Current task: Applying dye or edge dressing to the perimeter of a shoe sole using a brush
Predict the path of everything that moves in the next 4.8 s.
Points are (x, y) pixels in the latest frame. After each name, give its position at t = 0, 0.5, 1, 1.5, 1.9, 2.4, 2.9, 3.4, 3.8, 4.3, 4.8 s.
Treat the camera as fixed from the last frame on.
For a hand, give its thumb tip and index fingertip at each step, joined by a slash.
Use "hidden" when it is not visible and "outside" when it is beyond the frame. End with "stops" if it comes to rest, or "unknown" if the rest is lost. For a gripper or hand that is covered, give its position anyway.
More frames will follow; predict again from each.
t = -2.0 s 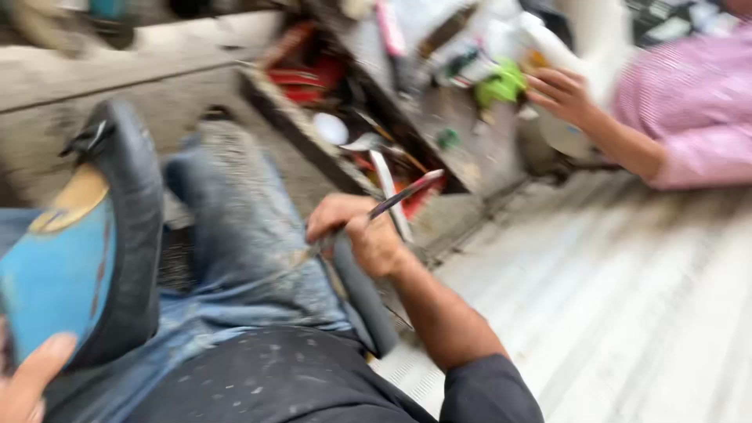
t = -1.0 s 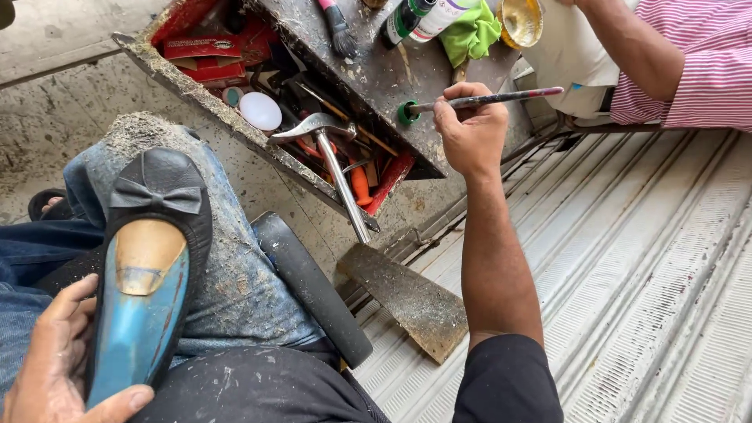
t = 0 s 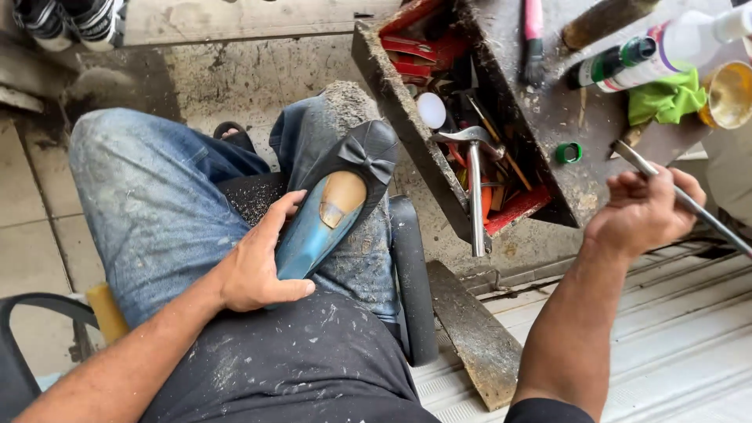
black ballet flat with bow on a blue last: (331, 211) (337, 221) (333, 214) (333, 214) (332, 212) (331, 212) (330, 193) (368, 162) (355, 159) (345, 177) (330, 186)
long thin paintbrush with pink-tipped handle: (687, 202) (522, 228) (499, 208) (501, 162) (496, 154) (487, 161) (506, 141) (544, 187) (521, 178) (492, 177) (441, 101)
left hand: (310, 291)/(301, 194) (315, 305)/(307, 210) (294, 292)/(301, 200) (290, 289)/(301, 198) (289, 289)/(300, 199) (287, 284)/(299, 199) (354, 237)/(321, 141) (382, 173)/(361, 118) (360, 174)/(347, 135) (341, 191)/(330, 165) (338, 192)/(323, 173)
right hand: (659, 174)/(668, 176) (457, 207)/(475, 204) (431, 188)/(444, 186) (426, 145)/(437, 146) (426, 154)/(435, 152) (402, 166)/(417, 167) (449, 145)/(460, 142) (488, 178)/(503, 173) (459, 170)/(477, 163) (409, 169)/(431, 163) (366, 131)/(366, 124)

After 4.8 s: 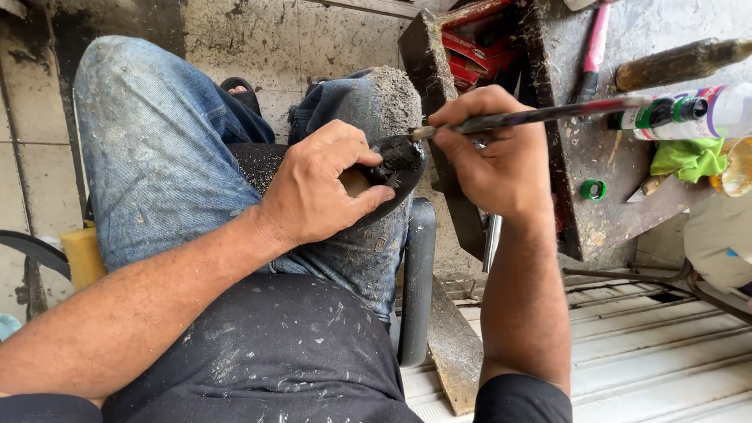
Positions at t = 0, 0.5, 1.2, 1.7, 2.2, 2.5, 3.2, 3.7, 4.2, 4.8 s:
black ballet flat with bow on a blue last: (382, 176) (387, 170) (393, 172) (392, 164) (388, 178) (384, 173) (341, 192) (327, 196) (324, 192) (313, 194)
long thin paintbrush with pink-tipped handle: (529, 116) (516, 198) (551, 169) (516, 182) (485, 88) (536, 146) (493, 240) (530, 182) (494, 209) (694, 265)
left hand: (388, 185)/(378, 161) (393, 181)/(378, 156) (395, 182)/(384, 155) (395, 179)/(383, 149) (399, 196)/(382, 159) (393, 195)/(375, 150) (300, 253)/(318, 168) (272, 231)/(328, 187) (273, 229)/(323, 192) (262, 216)/(320, 172)
right hand: (436, 128)/(443, 121) (427, 186)/(438, 197) (476, 154)/(498, 159) (428, 184)/(450, 189) (409, 118)/(429, 112) (451, 155)/(475, 153) (425, 205)/(446, 216) (462, 149)/(480, 161) (406, 205)/(427, 217) (623, 220)/(647, 233)

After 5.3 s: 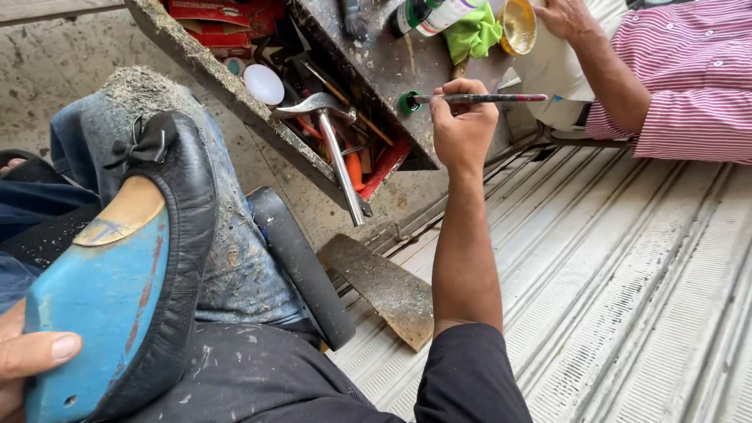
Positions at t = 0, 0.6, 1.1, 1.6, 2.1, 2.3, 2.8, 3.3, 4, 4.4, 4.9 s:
black ballet flat with bow on a blue last: (129, 268) (146, 258) (135, 265) (130, 267) (122, 264) (122, 268) (126, 268) (132, 268) (166, 259) (134, 272) (106, 273)
long thin paintbrush with pink-tipped handle: (479, 99) (485, 140) (325, 164) (293, 128) (318, 111) (309, 129) (309, 131) (288, 137) (289, 156) (313, 163) (283, 217)
left hand: (91, 340)/(132, 303) (88, 330)/(157, 257) (98, 337)/(139, 235) (113, 335)/(134, 221) (119, 339)/(143, 223) (119, 337)/(142, 224) (113, 341)/(136, 223) (121, 343)/(134, 222) (176, 336)/(123, 239) (113, 349)/(136, 234) (28, 344)/(99, 293)
right hand: (436, 97)/(443, 91) (465, 134)/(479, 134) (248, 180)/(277, 169) (203, 160)/(229, 149) (244, 125)/(274, 123) (242, 167)/(274, 166) (221, 150)/(249, 146) (194, 167)/(221, 171) (203, 173)/(220, 177) (234, 185)/(264, 186) (194, 247)/(223, 248)

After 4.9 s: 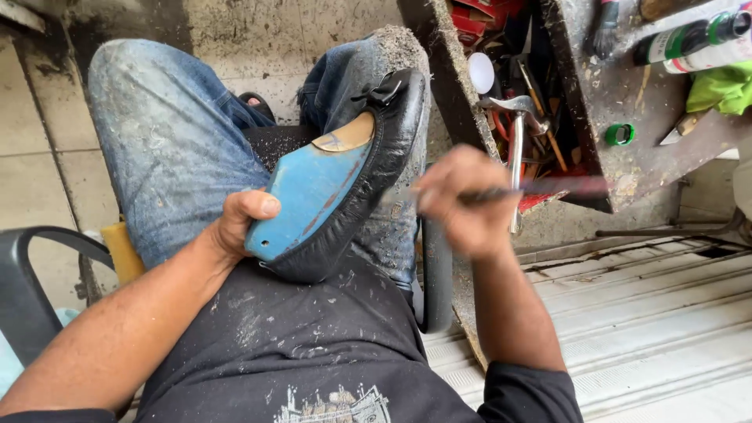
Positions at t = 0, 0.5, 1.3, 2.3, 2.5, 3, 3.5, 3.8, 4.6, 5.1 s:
black ballet flat with bow on a blue last: (338, 182) (335, 182) (343, 183) (334, 186) (335, 184) (333, 188) (344, 187) (361, 141) (396, 82) (384, 82)
long thin paintbrush with pink-tipped handle: (499, 193) (513, 123) (480, 241) (503, 226) (488, 246) (499, 204) (476, 238) (523, 245) (718, 158) (749, 188)
left hand: (282, 209)/(325, 195) (271, 213)/(323, 198) (278, 225)/(333, 211) (273, 213)/(328, 201) (273, 213)/(327, 199) (275, 219)/(328, 202) (277, 207)/(309, 194) (306, 165)/(312, 172) (363, 77)/(411, 35) (337, 80)/(373, 95)
right hand: (413, 189)/(435, 199) (423, 150)/(443, 157) (413, 190)/(428, 222) (426, 202)/(448, 215) (409, 230)/(413, 242) (484, 194)/(437, 208) (452, 248)/(399, 250) (415, 230)/(426, 252) (655, 139)/(668, 137) (689, 144)/(707, 150)

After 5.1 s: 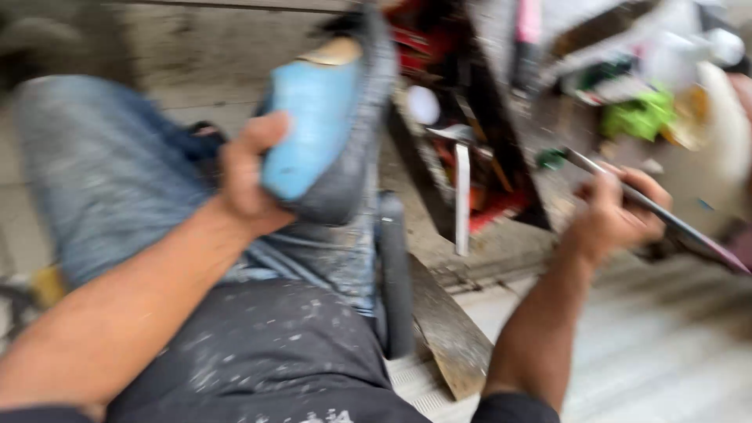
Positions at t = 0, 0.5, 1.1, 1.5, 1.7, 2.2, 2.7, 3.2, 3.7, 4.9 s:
black ballet flat with bow on a blue last: (329, 123) (323, 119) (335, 120) (332, 127) (342, 126) (323, 130) (322, 121) (312, 129) (304, 131) (306, 128)
long thin paintbrush with pink-tipped handle: (658, 211) (469, 183) (473, 180) (456, 233) (455, 251) (498, 247) (485, 249) (480, 199) (452, 218) (461, 178)
left hand: (282, 123)/(319, 135) (299, 114)/(322, 125) (311, 131)/(337, 120) (314, 131)/(335, 115) (333, 126)/(349, 108) (308, 110)/(317, 128) (273, 102)/(328, 94) (270, 124)/(296, 129) (249, 140)/(294, 123) (237, 138)/(290, 115)
right hand: (609, 173)/(622, 178) (391, 179)/(421, 181) (378, 189)/(413, 188) (365, 210)/(393, 224) (358, 225)/(383, 239) (399, 208)/(420, 221) (409, 211)/(414, 228) (384, 160)/(398, 192) (358, 216)/(368, 238) (388, 146)/(397, 165)

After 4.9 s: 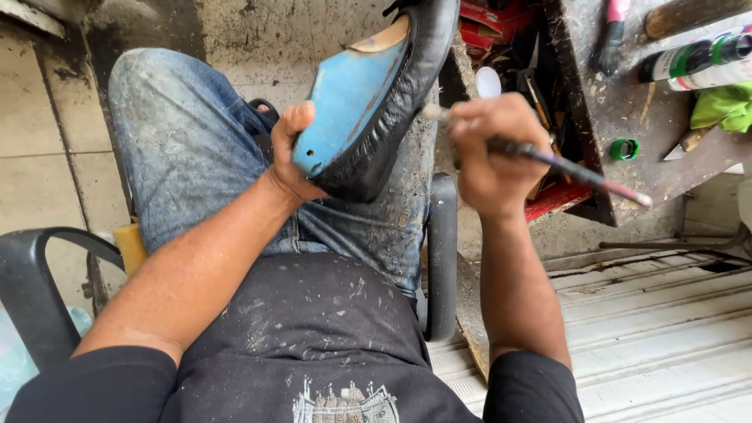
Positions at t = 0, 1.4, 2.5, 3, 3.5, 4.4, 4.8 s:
black ballet flat with bow on a blue last: (374, 100) (398, 112) (383, 88) (360, 106) (350, 146) (352, 120) (332, 116)
long thin paintbrush with pink-tipped handle: (535, 155) (478, 200) (578, 176) (546, 114) (534, 128) (496, 254) (530, 200)
left hand: (309, 107)/(358, 87) (364, 149)/(392, 97) (327, 82)/(376, 61) (294, 124)/(348, 98) (292, 189)/(346, 129) (338, 146)/(357, 118) (302, 104)/(319, 85)
right hand: (457, 119)/(466, 139) (390, 205)/(412, 202) (476, 153)/(499, 167) (441, 113)/(461, 136) (441, 127)/(458, 140) (456, 214)/(458, 229) (439, 172)/(463, 190)

